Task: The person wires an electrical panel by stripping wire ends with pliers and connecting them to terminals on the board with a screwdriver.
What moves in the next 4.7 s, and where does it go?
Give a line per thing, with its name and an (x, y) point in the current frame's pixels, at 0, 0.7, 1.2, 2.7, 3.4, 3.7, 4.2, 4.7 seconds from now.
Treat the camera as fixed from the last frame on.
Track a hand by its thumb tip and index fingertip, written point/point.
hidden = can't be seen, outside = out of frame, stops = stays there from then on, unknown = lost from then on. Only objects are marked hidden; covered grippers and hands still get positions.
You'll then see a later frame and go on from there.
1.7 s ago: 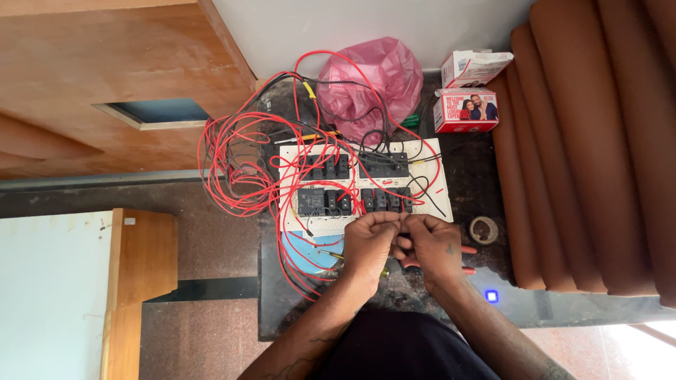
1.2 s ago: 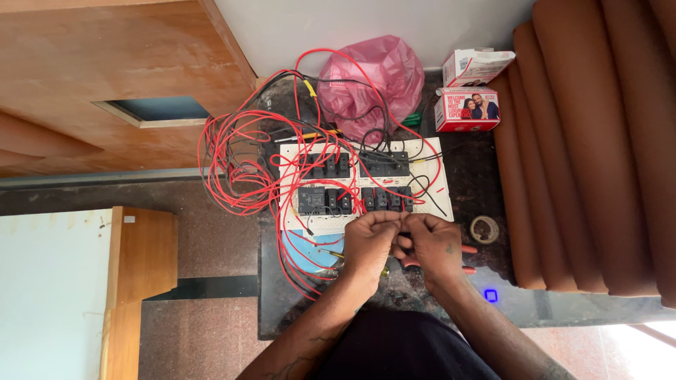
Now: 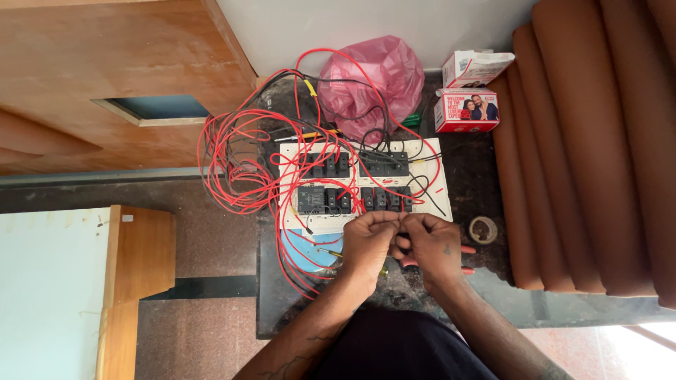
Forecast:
yellow-handled screwdriver: (338, 254) (338, 254) (338, 254) (338, 254) (338, 254) (338, 254) (374, 271) (385, 270)
red electrical wire: (401, 215) (375, 239) (379, 241) (376, 245) (364, 232) (359, 221) (369, 214) (365, 206)
left hand: (395, 223)/(402, 219) (379, 241)/(374, 237) (378, 242)/(380, 238) (378, 248)/(379, 250) (373, 233)/(375, 231) (368, 221)/(362, 219) (373, 213)/(365, 211) (373, 209)/(368, 202)
right hand: (407, 217)/(399, 228) (401, 243)/(396, 240) (393, 248)/(391, 254) (392, 251)/(390, 248) (384, 234)/(382, 237) (378, 270)/(379, 257) (377, 284)/(384, 267) (391, 281)/(390, 268)

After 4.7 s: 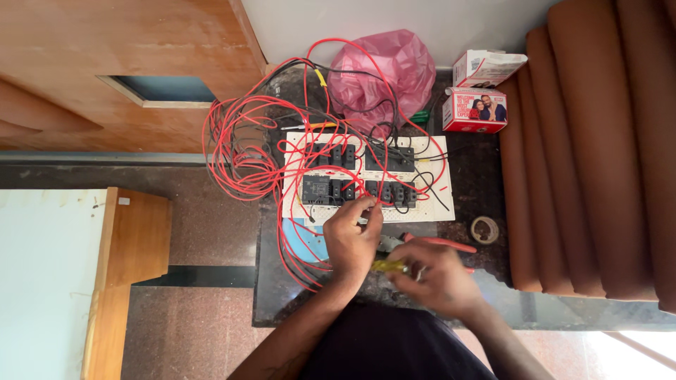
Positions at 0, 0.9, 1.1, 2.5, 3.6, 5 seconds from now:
yellow-handled screwdriver: (387, 266) (414, 194) (402, 196) (401, 191) hidden hidden
left hand: (379, 204)/(374, 197) (375, 200)/(372, 198) (376, 204)/(373, 211) (375, 199)/(370, 203) stops
right hand: (392, 278)/(391, 264) (423, 202)/(422, 182) (414, 211)/(404, 193) (402, 204)/(400, 199) (396, 189)/(404, 187) (398, 187)/(406, 182)

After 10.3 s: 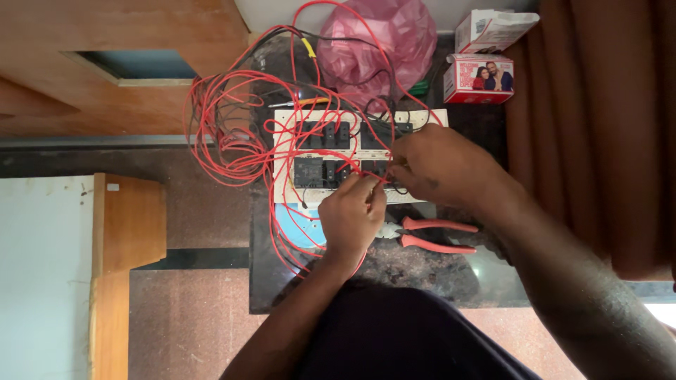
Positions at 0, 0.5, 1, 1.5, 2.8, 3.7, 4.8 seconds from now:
yellow-handled screwdriver: hidden hidden (406, 167) (419, 164) (416, 194) (439, 204) (397, 215)
red electrical wire: (375, 176) (374, 180) (376, 178) (372, 180) (370, 194) (363, 185) (367, 180)
left hand: (379, 186)/(375, 187) (377, 191)/(377, 185) (382, 185)/(376, 181) (372, 186)/(369, 182) (372, 197)/(364, 205) (367, 190)/(362, 187) (368, 185)/(365, 194)
right hand: (394, 172)/(407, 170) (397, 168)/(407, 168) (397, 173)/(405, 169) (421, 177)/(421, 172) (394, 196)/(392, 190) (414, 203)/(411, 204) (397, 225)/(399, 216)

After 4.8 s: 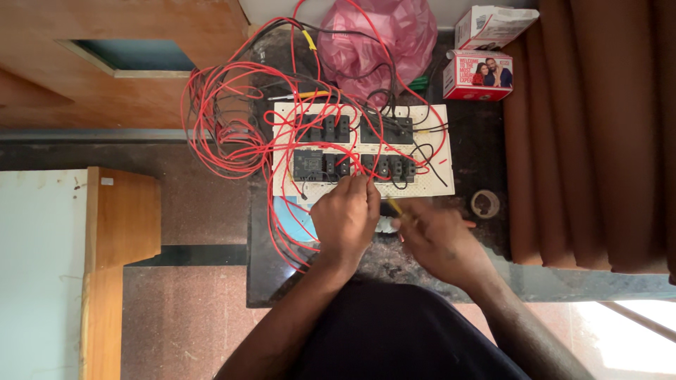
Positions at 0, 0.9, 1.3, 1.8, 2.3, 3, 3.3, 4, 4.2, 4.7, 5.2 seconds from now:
yellow-handled screwdriver: (397, 210) (384, 204) (393, 220) (396, 222) (436, 181) (418, 163) (414, 160) (405, 154) (402, 158) (405, 156) (407, 154)
left hand: (368, 179)/(365, 189) (377, 180)/(371, 180) (373, 185)/(370, 179) (375, 179)/(372, 175) (372, 174)/(369, 170) stops
right hand: (398, 220)/(400, 212) (384, 218)/(387, 210) (390, 231)/(391, 217) (396, 234)/(393, 220) (416, 184)/(423, 171) (398, 173)/(403, 163) (396, 172)/(391, 155) (389, 156)/(399, 127) (391, 165)/(397, 124) (390, 158)/(400, 120) (389, 150)/(400, 120)

